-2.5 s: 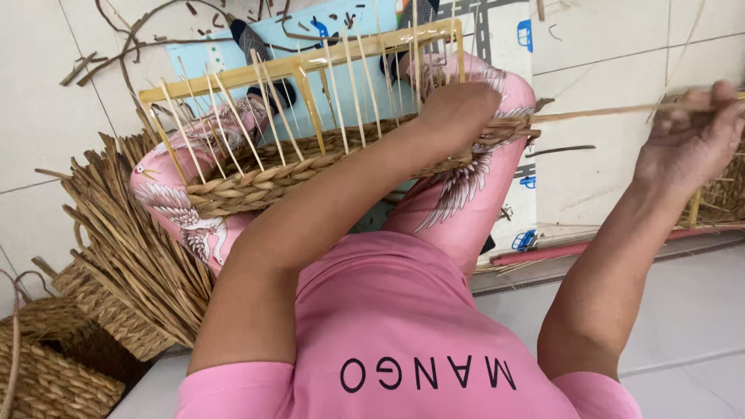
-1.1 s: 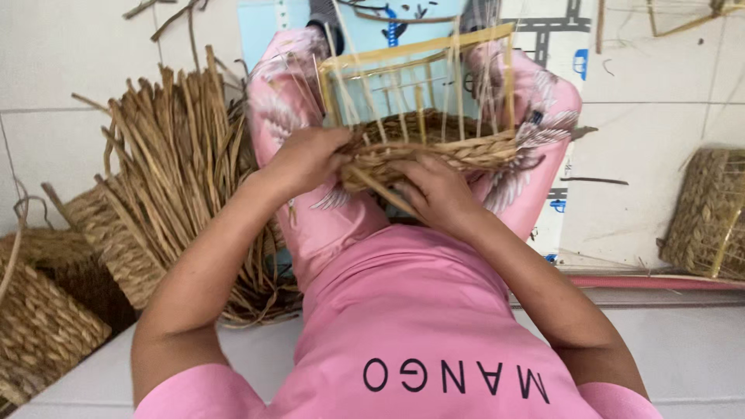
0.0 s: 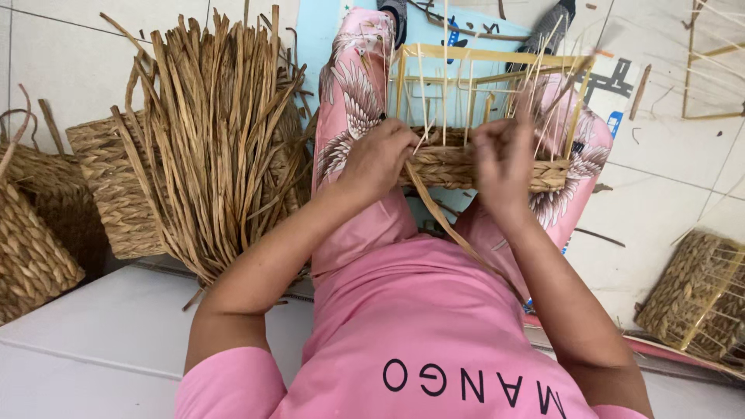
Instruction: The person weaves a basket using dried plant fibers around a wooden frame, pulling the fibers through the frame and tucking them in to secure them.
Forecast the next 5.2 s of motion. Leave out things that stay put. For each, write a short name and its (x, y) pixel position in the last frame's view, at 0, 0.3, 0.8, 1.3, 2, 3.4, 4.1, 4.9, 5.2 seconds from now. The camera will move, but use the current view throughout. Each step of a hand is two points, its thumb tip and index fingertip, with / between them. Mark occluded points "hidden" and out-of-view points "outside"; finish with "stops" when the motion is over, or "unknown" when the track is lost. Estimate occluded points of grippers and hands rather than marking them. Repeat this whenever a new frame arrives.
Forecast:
dried fiber strand: (452, 230) (451, 238) (457, 231) (457, 231) (457, 231) (457, 231) (462, 238) (463, 238) (433, 182)
dried fiber strand: hidden hidden hidden (260, 104) (219, 91) (577, 201) (569, 205) (571, 208) (578, 212)
left hand: (412, 151)/(413, 144) (414, 145)/(409, 144) (286, 102)/(290, 98) (261, 142)/(250, 133) (297, 122)/(289, 117) (411, 149)/(409, 142) (411, 154)/(406, 160) (410, 142)/(404, 125) (412, 162)/(422, 157)
right hand: (489, 126)/(535, 81) (436, 156)/(433, 145) (440, 160)/(451, 154) (457, 163)/(470, 150) (431, 154)/(436, 154) (436, 166)/(446, 158) (422, 158)/(420, 154) (422, 169)/(425, 161) (438, 198)/(449, 189)

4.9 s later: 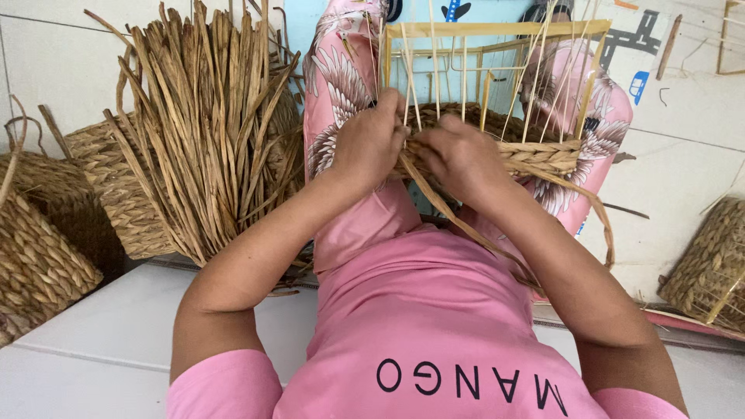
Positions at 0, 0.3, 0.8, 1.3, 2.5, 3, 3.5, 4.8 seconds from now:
partly woven basket on a yellow frame: (489, 107) (485, 107) (478, 108) (471, 106) (471, 111) (469, 103) stops
dried fiber strand: (463, 226) (431, 168) (491, 174) (548, 104) (581, 83) (592, 111) (565, 99) (542, 157)
dried fiber strand: (579, 190) (586, 193) (582, 214) (520, 181) hidden (575, 154) (553, 158) hidden
left hand: (405, 128)/(397, 110) (408, 148)/(419, 143) (404, 138)/(401, 129) (395, 139)/(404, 137) (427, 146)/(428, 137) (430, 130)/(429, 124) (426, 138)/(427, 126) (439, 138)/(444, 128)
right hand: (419, 155)/(422, 147) (436, 185)/(447, 175) (406, 136)/(395, 99) (556, 78)/(576, 59) (445, 141)/(440, 136) (482, 144)/(464, 148) (489, 145)/(468, 147) (459, 176)/(473, 160)

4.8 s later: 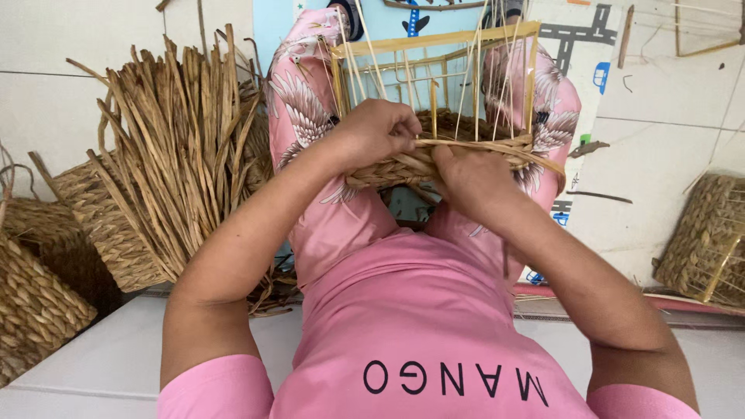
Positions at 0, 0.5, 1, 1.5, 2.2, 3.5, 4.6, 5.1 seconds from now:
partly woven basket on a yellow frame: (433, 107) (435, 106) (438, 105) (434, 103) (432, 106) (428, 107) (409, 99) (426, 103)
dried fiber strand: (512, 151) (546, 177) hidden hidden hidden hidden hidden hidden
dried fiber strand: hidden hidden hidden (478, 204) (511, 67) (395, 89) (433, 82) (552, 158)
left hand: (411, 143)/(416, 133) (416, 143)/(412, 139) (422, 133)/(421, 127) (417, 134)/(420, 117) (430, 137)/(431, 128) (422, 127)/(412, 125) (399, 124)/(396, 115) (402, 122)/(402, 101)
right hand: (436, 178)/(448, 161) (429, 134)/(425, 127) (442, 157)/(429, 148) (464, 156)/(477, 146) (459, 102)/(454, 102) (491, 127)/(504, 112) (498, 99)/(502, 87) (657, 162)/(633, 158)

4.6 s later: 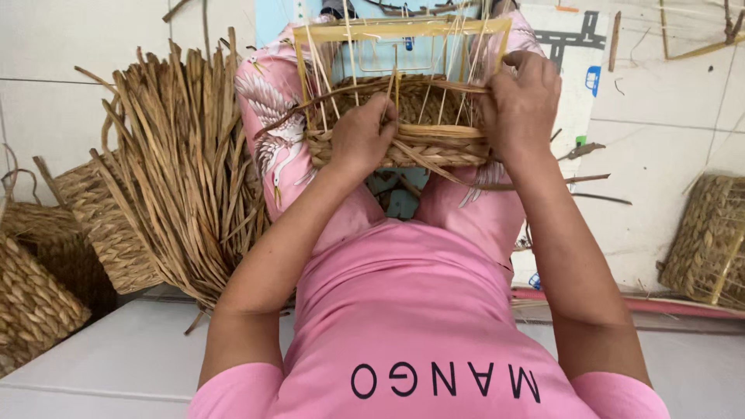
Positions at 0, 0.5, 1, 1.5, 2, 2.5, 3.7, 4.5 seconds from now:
partly woven basket on a yellow frame: (402, 99) (417, 102) (406, 98) (410, 96) (411, 100) (409, 100) (401, 98) (400, 97)
dried fiber strand: (425, 81) (547, 154) (627, 142) (642, 155) (567, 237) (441, 176) (544, 81) hidden
left hand: (393, 124)/(390, 115) (395, 121)/(394, 100) (416, 127)/(417, 126) (423, 139)/(423, 130) (414, 140)/(413, 124) (424, 138)/(423, 137) (433, 139)/(430, 127) (454, 140)/(451, 133)
right hand: (491, 96)/(494, 84) (653, 154)/(628, 151) (443, 176)/(453, 156) (469, 144)/(468, 130) (453, 118)/(440, 131) (458, 149)/(457, 132) (477, 122)/(463, 127) (463, 170)/(476, 153)

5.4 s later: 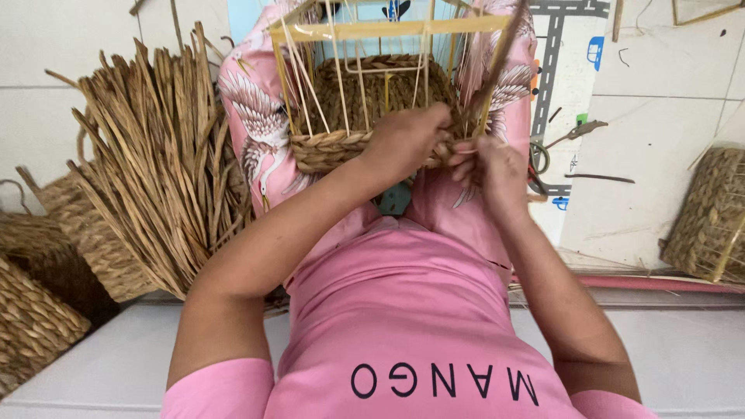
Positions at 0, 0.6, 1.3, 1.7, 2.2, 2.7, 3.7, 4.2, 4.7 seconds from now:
partly woven basket on a yellow frame: (388, 91) (392, 97) (417, 92) (417, 84) (414, 87) (392, 87) (380, 96) (372, 100) (365, 101)
dried fiber strand: (503, 58) (497, 122) (492, 186) (492, 186) (492, 186) hidden hidden hidden hidden
dried fiber strand: hidden hidden (228, 132) (223, 114) (206, 107) (268, 123) (473, 173) (564, 180) (538, 161)
left hand: (443, 134)/(442, 127) (454, 132)/(452, 125) (219, 152)/(216, 146) (228, 147)/(225, 147) (199, 133)/(202, 141) unknown
right hand: (473, 143)/(454, 151) (463, 153)/(483, 148) (487, 145)/(498, 138) (481, 151)/(490, 139) (488, 148)/(498, 138) (439, 151)/(436, 150) (489, 176)/(496, 160) (465, 153)/(468, 144) (437, 154)/(446, 143)

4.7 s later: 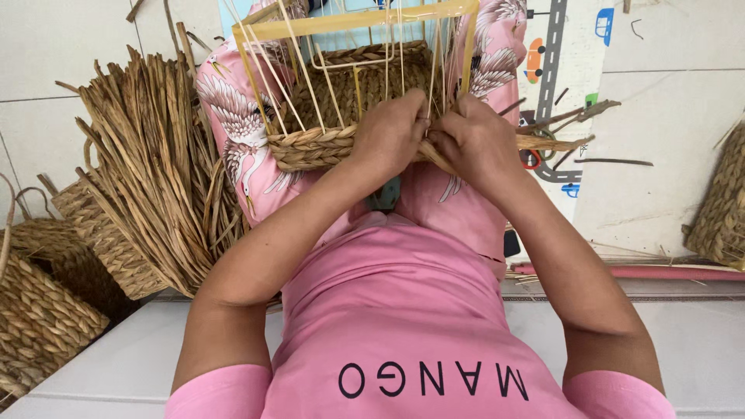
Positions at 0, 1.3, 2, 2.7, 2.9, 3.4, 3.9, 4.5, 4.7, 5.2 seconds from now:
dried fiber strand: (538, 143) (470, 191) (469, 132) (514, 76) (457, 57) (470, 48) (470, 49) (621, 120) (619, 129) (542, 147)
left hand: (427, 120)/(421, 116) (441, 131)/(439, 124) (447, 122)/(446, 107) (455, 125)/(451, 112) (449, 117)/(442, 109) (448, 121)/(449, 117) (447, 116)/(451, 114) (458, 105)/(463, 87) (477, 104)/(482, 99) (471, 129)/(468, 121)
right hand: (431, 141)/(440, 130) (488, 129)/(482, 107) (464, 151)/(472, 139) (481, 104)/(481, 95) (462, 65)/(467, 50) (485, 73)/(493, 67) (486, 74)/(494, 49) outside outside/(735, 118) (483, 158)/(493, 147)

